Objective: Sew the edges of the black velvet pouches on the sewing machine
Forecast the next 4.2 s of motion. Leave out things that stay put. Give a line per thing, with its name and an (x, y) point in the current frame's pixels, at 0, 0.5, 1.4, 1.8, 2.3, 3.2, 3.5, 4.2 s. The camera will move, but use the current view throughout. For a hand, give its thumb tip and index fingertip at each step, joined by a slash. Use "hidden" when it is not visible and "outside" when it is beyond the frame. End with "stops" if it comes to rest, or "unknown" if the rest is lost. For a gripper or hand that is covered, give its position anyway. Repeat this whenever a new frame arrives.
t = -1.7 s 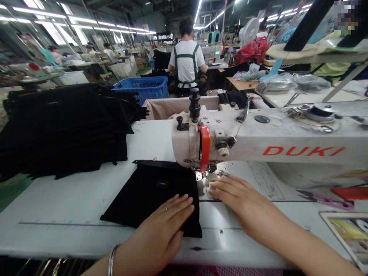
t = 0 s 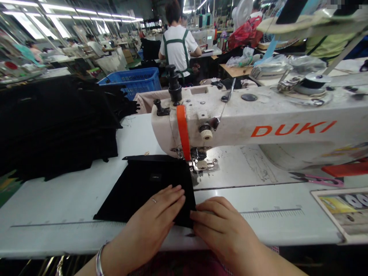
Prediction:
left hand: (168, 213)/(187, 199) (170, 216)/(189, 202) (187, 234)/(198, 228) (187, 221)/(195, 220) (184, 231)/(195, 227) (183, 234)/(194, 225) (173, 231)/(185, 219) (188, 244)/(195, 229)
right hand: (197, 232)/(192, 232) (201, 228)/(194, 231) (204, 236)/(199, 242) (203, 234)/(199, 235) (200, 236)/(199, 242) (203, 239)/(198, 243) (203, 241)/(197, 241) (205, 238)/(198, 239)

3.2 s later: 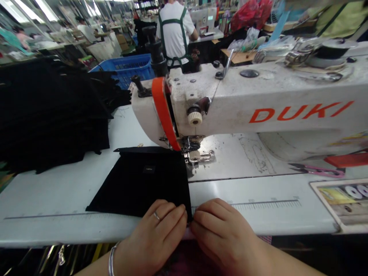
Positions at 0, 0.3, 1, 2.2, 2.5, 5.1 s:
black velvet pouch: (147, 184) (147, 183) (147, 184) (145, 166) (146, 167) (126, 181)
left hand: (175, 226)/(187, 216) (164, 223)/(177, 211) (180, 235)/(188, 220) (181, 200)/(186, 194) (178, 200)/(185, 198) (163, 163)/(180, 158)
right hand: (196, 229)/(191, 233) (196, 232)/(190, 232) (197, 229)/(191, 229) (189, 211)/(184, 211) (192, 211)/(186, 209) (190, 175)/(184, 173)

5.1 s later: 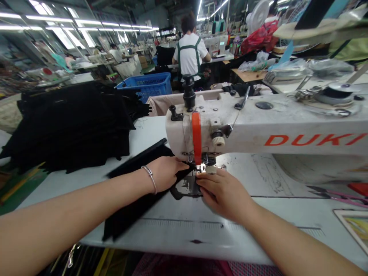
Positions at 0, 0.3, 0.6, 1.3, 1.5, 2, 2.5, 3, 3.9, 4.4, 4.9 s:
black velvet pouch: (144, 188) (165, 226) (156, 224) (168, 223) (169, 221) (166, 218) (166, 222) (165, 226) (167, 220) (166, 222) (166, 205)
left hand: (177, 173)/(192, 170) (181, 181)/(195, 170) (183, 179)/(193, 178) (190, 186)/(195, 185) (188, 187)/(197, 186) (190, 183)/(199, 183) (180, 275)/(196, 245) outside outside (187, 270)/(204, 246) (184, 239)/(201, 225)
right hand: (203, 188)/(196, 185) (204, 195)/(191, 182) (200, 207)/(189, 193) (203, 207)/(194, 197) (203, 209)/(193, 199) (204, 208)/(192, 198) outside outside outside outside (202, 260)/(195, 261)

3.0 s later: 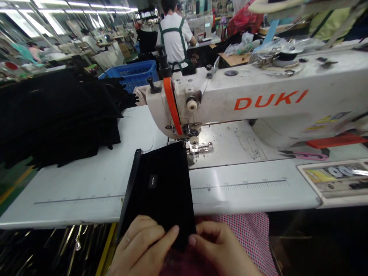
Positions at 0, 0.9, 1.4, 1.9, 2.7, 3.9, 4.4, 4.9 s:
black velvet pouch: (159, 195) (162, 192) (160, 192) (159, 180) (159, 172) (159, 141) (159, 131) (159, 129)
left hand: (166, 237)/(180, 227) (179, 243)/(188, 239) (180, 223)/(194, 205) (177, 203)/(191, 191) (182, 210)/(187, 213) (177, 168)/(186, 169) (177, 151)/(184, 153) (178, 148)/(183, 149)
right hand: (188, 238)/(188, 245) (192, 254)/(193, 258) (197, 239)/(190, 241) (192, 215)/(187, 217) (194, 213)/(188, 210) (191, 175)/(184, 169) (192, 162)/(187, 153) (191, 162)/(187, 154)

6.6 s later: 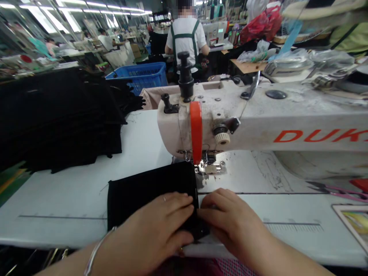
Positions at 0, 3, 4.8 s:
black velvet pouch: (154, 207) (149, 199) (144, 203)
left hand: (190, 227)/(196, 203) (162, 213)/(163, 200) (168, 224)/(169, 207)
right hand: (205, 216)/(197, 217) (185, 198)/(183, 199) (185, 202)/(183, 203)

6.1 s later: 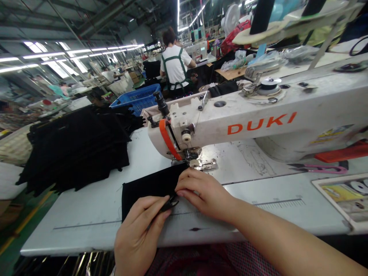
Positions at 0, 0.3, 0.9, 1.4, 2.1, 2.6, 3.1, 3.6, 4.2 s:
black velvet pouch: (152, 193) (153, 193) (154, 193) (155, 191) (153, 189) (159, 207) stops
left hand: (165, 211)/(169, 201) (165, 212)/(170, 202) (166, 212)/(171, 202) (165, 208)/(169, 202) (164, 204)/(168, 194) (189, 237)/(196, 229) (187, 237)/(196, 229) (186, 213)/(194, 207) (194, 196)/(196, 198)
right hand: (180, 193)/(176, 195) (179, 193)/(175, 195) (178, 195)/(176, 197) (186, 199)/(180, 197) (177, 197)/(169, 192) (207, 237)/(199, 232) (202, 236)/(194, 230) (203, 237)/(193, 227) (204, 235)/(194, 227)

